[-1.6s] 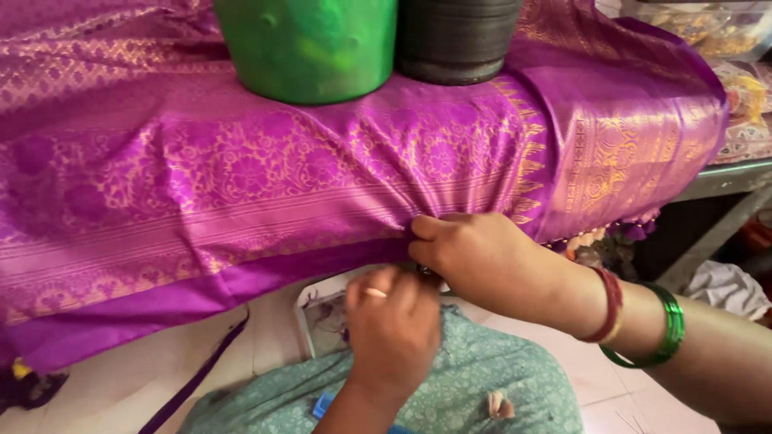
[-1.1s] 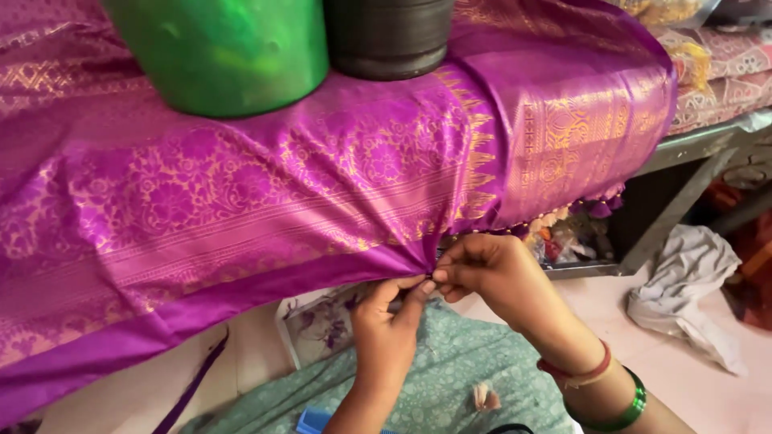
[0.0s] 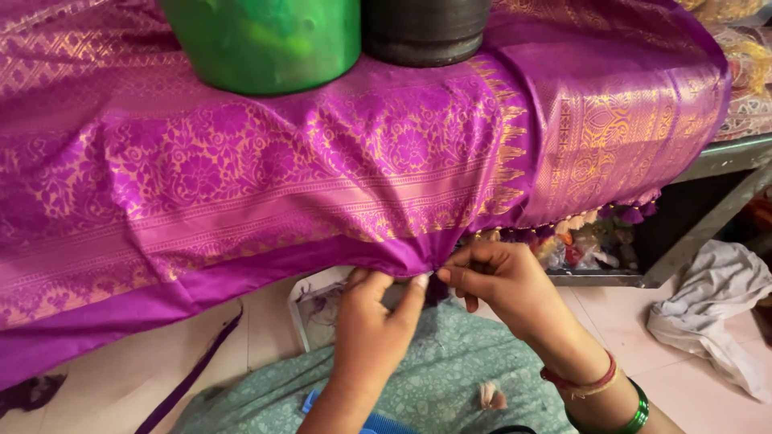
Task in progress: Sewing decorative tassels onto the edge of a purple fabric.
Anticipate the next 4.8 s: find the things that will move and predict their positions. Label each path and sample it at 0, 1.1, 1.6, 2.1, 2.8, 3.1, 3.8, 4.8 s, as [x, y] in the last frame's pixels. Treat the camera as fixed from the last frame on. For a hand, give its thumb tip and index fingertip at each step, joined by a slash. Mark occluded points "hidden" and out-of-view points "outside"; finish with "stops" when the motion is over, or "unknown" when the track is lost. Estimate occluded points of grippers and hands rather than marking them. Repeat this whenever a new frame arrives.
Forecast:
left hand: [421, 279]/[413, 266] [408, 269]/[402, 256] [441, 287]/[437, 276] [438, 290]/[434, 282] [435, 294]/[437, 290] [437, 303]/[441, 298] [424, 300]/[439, 265] [424, 293]/[428, 267]
right hand: [446, 274]/[442, 276] [442, 275]/[441, 270] [454, 281]/[452, 273] [463, 276]/[445, 258] [461, 287]/[450, 274] [472, 266]/[465, 262] [454, 287]/[451, 282] [458, 286]/[456, 281]

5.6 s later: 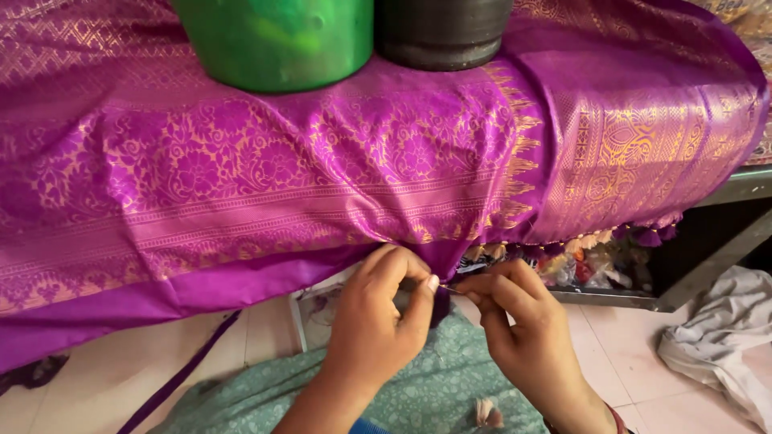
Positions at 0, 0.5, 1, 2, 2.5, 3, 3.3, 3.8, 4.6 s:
purple silk saree with gold pattern: [362, 169] [360, 167] [361, 163] [360, 157] [358, 159] [376, 171] [384, 180] [353, 151] [343, 153]
black-handled scissors: outside outside outside outside outside outside outside outside [525, 368]
purple thread bunch with needle: [440, 306] [446, 305] [432, 305] [443, 297] [447, 298] [442, 292] [440, 288] [433, 294] [428, 284]
left hand: [433, 278]/[421, 278] [453, 293]/[451, 280] [432, 286]/[431, 286] [442, 287]/[435, 282] [427, 272]/[432, 267] [444, 299]/[440, 299] [431, 295]/[428, 295] [415, 278]/[419, 276] [415, 282]/[415, 287]
right hand: [482, 301]/[463, 288] [476, 295]/[471, 280] [447, 285]/[450, 270] [478, 277]/[480, 260] [470, 282]/[472, 279] [463, 319]/[460, 315] outside outside outside

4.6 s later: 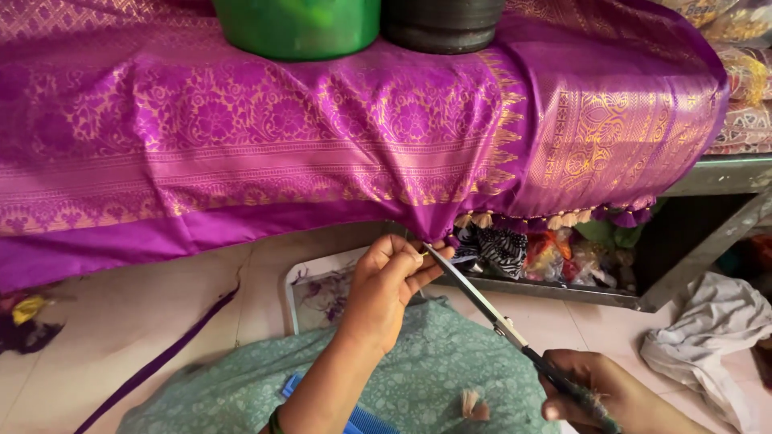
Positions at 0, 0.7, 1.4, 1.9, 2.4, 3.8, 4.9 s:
purple silk saree with gold pattern: [356, 133] [362, 129] [366, 126] [373, 127] [373, 127] [374, 135] [386, 138]
black-handled scissors: [513, 335] [557, 299] [501, 268] [527, 308] hidden hidden [476, 423]
purple thread bunch with needle: [427, 256] [425, 249] [423, 266] [399, 263] [397, 276] [408, 246] [473, 313]
left hand: [415, 253]/[414, 258] [424, 250]/[434, 249] [424, 257]/[431, 257] [395, 260]/[403, 257] [383, 262]/[395, 265] [410, 239]/[412, 227] [468, 333]/[464, 328]
right hand: [544, 413]/[559, 405] [579, 366]/[593, 320] [523, 331]/[533, 273] [544, 357]/[545, 331] [494, 393]/[490, 380] [469, 240]/[457, 253] [508, 285]/[503, 286]

